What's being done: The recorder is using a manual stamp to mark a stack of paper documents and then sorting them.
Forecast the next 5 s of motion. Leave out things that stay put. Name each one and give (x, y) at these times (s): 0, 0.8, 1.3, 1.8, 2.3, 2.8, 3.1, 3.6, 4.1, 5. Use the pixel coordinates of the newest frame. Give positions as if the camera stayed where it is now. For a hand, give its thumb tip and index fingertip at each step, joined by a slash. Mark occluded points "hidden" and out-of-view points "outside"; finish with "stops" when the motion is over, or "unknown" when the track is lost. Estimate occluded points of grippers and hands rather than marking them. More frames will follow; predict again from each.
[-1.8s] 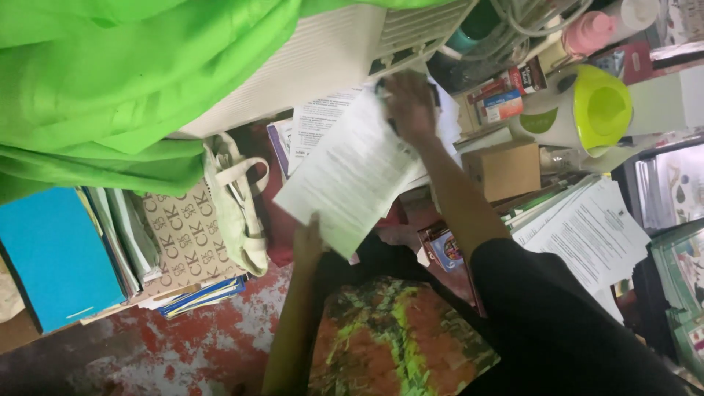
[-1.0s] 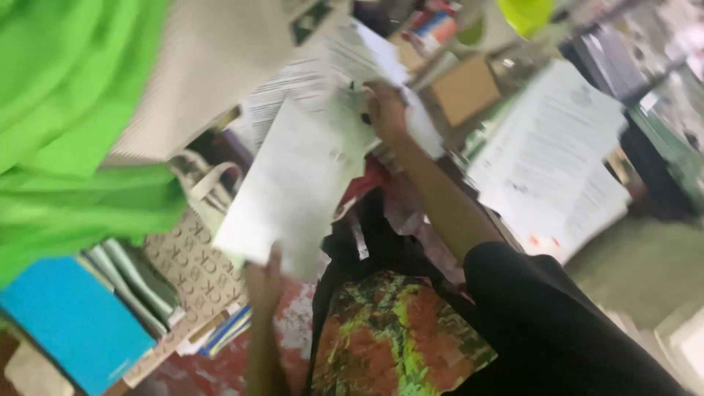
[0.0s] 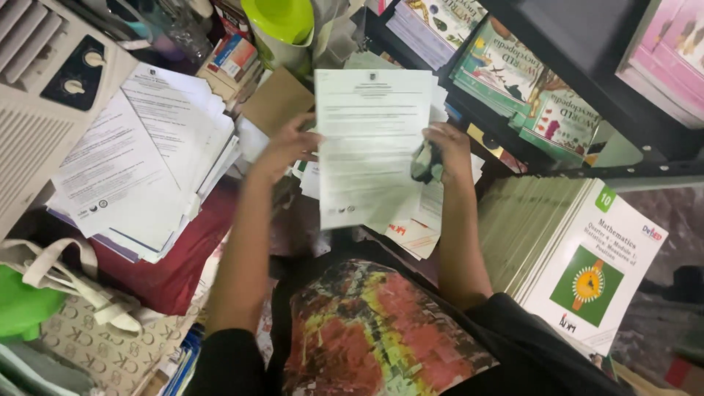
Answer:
small dark and pale green cloth: (426, 162) (415, 134) (396, 176) (221, 229) (243, 190) (214, 153) (209, 145) (144, 146) (129, 225) (100, 226)
printed white paper sheet: (372, 148) (395, 135) (403, 139) (406, 110) stops
printed white paper sheet: (112, 165) (112, 165) (167, 170) (174, 179) (200, 195) (209, 180) (206, 176) (196, 164) (198, 171) (199, 189)
left hand: (324, 142)/(317, 118) (113, 250)/(80, 268) (95, 262)/(96, 267) (151, 274)/(175, 270) (114, 260)/(126, 264) (93, 258)/(85, 267) (117, 259)/(101, 269) (138, 264)/(142, 268) (112, 264)/(134, 261) (138, 259)/(157, 265)
right hand: (425, 134)/(431, 127) (417, 116)/(421, 111) (392, 156)/(413, 156) (197, 222)/(201, 204) (220, 189)/(215, 178) (204, 155)/(193, 148) (197, 143)/(184, 138) (126, 142)/(115, 130) (136, 243)/(115, 233) (103, 251)/(84, 249)

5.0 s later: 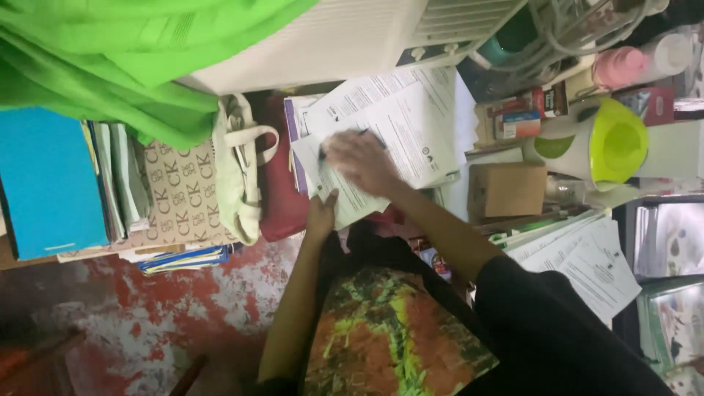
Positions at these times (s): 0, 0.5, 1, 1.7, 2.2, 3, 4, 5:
small dark and pale green cloth: (352, 152) (339, 160) (428, 95) (428, 94) (365, 151) (360, 156) (425, 85) (395, 121)
printed white paper sheet: (372, 157) (379, 146) (371, 158) (366, 154) (354, 146) (368, 156) (368, 160) (361, 163)
left hand: (338, 191)/(339, 203) (333, 182)/(327, 191) (335, 177)/(344, 194) (328, 192)/(335, 197) (328, 193)/(331, 203) (335, 202)/(340, 213) (334, 195)/(339, 214) (321, 189)/(327, 209)
right hand: (336, 168)/(326, 154) (325, 162)/(321, 145) (414, 102)/(417, 95) (409, 93)/(415, 81) (349, 151)/(351, 153) (333, 174)/(331, 146) (410, 92)/(410, 73) (382, 126)/(382, 113)

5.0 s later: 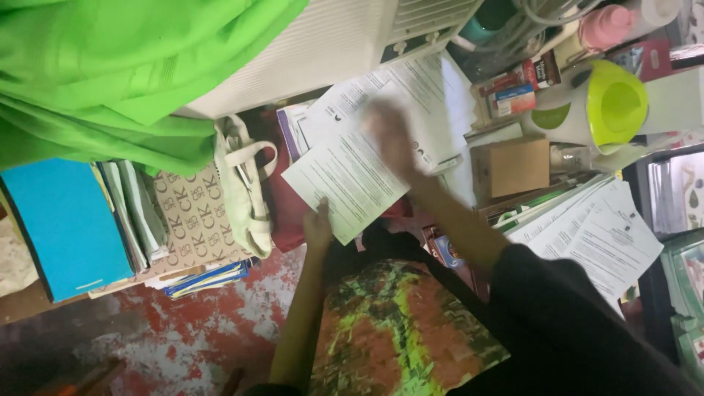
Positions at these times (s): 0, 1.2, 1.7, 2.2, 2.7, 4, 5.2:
small dark and pale green cloth: (383, 119) (414, 136) (338, 186) (409, 101) (363, 125) (469, 118) (440, 68)
left hand: (322, 197)/(331, 215) (329, 199)/(341, 214) (326, 208)/(325, 208) (322, 195)/(331, 207) (325, 199)/(333, 214) (326, 198)/(313, 179) (305, 197)/(312, 211)
right hand: (371, 125)/(368, 112) (400, 143)/(399, 129) (329, 199)/(320, 188) (395, 106)/(397, 90) (350, 133)/(344, 111) (471, 132)/(474, 122) (438, 77)/(445, 69)

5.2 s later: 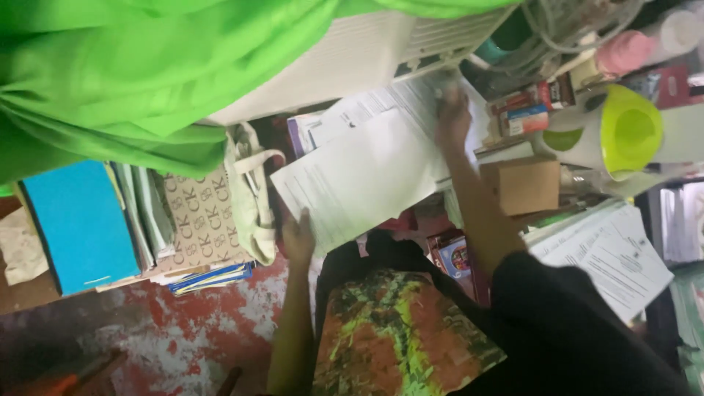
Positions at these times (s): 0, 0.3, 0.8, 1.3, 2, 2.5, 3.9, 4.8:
small dark and pale green cloth: (445, 88) (348, 196) (409, 111) (340, 194) (349, 178) (404, 99) (342, 200) (368, 184)
printed white paper sheet: (354, 181) (377, 161) (371, 174) (373, 163) (380, 165) (365, 167) (374, 185) (370, 182)
left hand: (304, 208)/(311, 222) (328, 216)/(327, 202) (326, 200)/(328, 200) (333, 209)/(320, 200) (332, 202)/(333, 200) (324, 195)/(323, 191) (329, 217)/(329, 232) (323, 213)/(324, 215)
right hand: (443, 97)/(451, 89) (332, 208)/(325, 189) (391, 117)/(395, 99) (318, 202)/(316, 182) (347, 185)/(339, 172) (386, 105)/(390, 91) (332, 214)/(320, 195) (353, 186)/(351, 174)

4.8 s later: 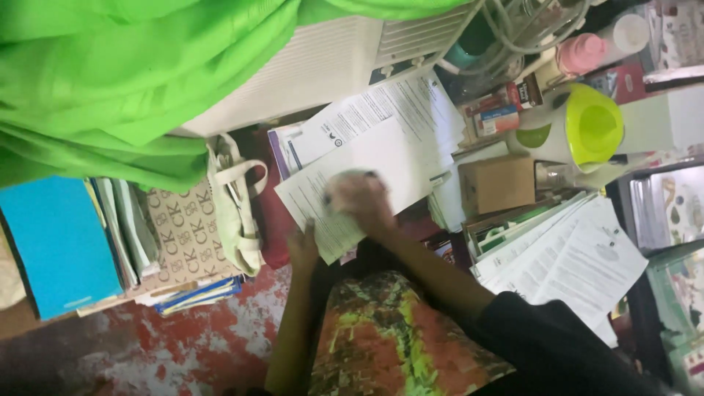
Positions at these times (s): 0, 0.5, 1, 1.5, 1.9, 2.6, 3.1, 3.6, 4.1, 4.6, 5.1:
small dark and pale green cloth: (352, 189) (461, 154) (370, 180) (438, 114) (446, 227) (519, 313) (611, 279) (607, 279) (579, 282) (560, 288) (536, 307)
printed white paper sheet: (354, 187) (317, 184) (382, 159) (368, 170) (351, 243) (489, 281) (569, 252) (564, 248) (564, 239) (561, 234) (565, 240)
loose stack of printed documents: (561, 259) (561, 259) (561, 259) (561, 259) (561, 259) (561, 259) (561, 259) (561, 259) (668, 280) (620, 260) (596, 257)
left hand: (311, 221)/(313, 223) (279, 237)/(282, 243) (334, 205)/(344, 198) (318, 217)/(340, 204) (313, 221)/(324, 236) (523, 256)/(520, 268) (524, 246)/(529, 225) (531, 245)/(535, 229) (539, 230)/(540, 200) (534, 224)/(531, 193) (523, 237)/(517, 206)
right hand: (338, 192)/(335, 181) (472, 154)/(466, 147) (371, 190)/(374, 166) (431, 112)/(433, 107) (472, 220)/(469, 214) (524, 308)/(522, 303) (629, 271)/(628, 269) (625, 271)/(620, 268) (600, 272)/(608, 270) (593, 277)/(597, 280) (563, 301)/(557, 296)

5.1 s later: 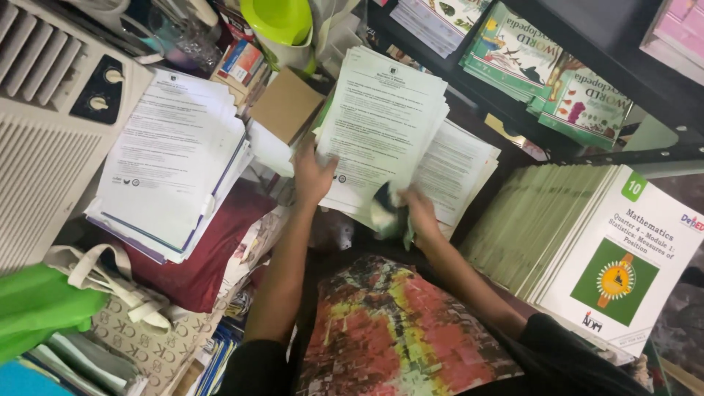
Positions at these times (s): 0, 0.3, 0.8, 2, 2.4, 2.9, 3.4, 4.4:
small dark and pale green cloth: (388, 211) (410, 193) (427, 152) (185, 133) (190, 169) (165, 140) (151, 131) (144, 183)
printed white paper sheet: (380, 134) (380, 135) (363, 138) stops
printed white paper sheet: (160, 146) (160, 146) (160, 146) (145, 199) (140, 200) (138, 205) (135, 206) (87, 222)
loose stack of printed documents: (380, 140) (380, 141) (364, 145) stops
stack of documents with purple edge: (168, 163) (168, 163) (168, 163) (151, 204) (143, 204) (138, 212) (129, 213) (115, 208)
left hand: (342, 160)/(318, 138) (341, 159)/(322, 138) (294, 158)/(271, 145) (120, 236)/(79, 254) (129, 245)/(90, 258) (138, 247)/(81, 255) (136, 248)/(92, 249) (139, 225)/(94, 206)
right hand: (399, 191)/(402, 187) (418, 172)/(429, 168) (444, 133)/(453, 128) (164, 125)/(165, 108) (172, 163)/(183, 141) (156, 145)/(139, 127) (149, 136)/(132, 126) (136, 173)/(122, 167)

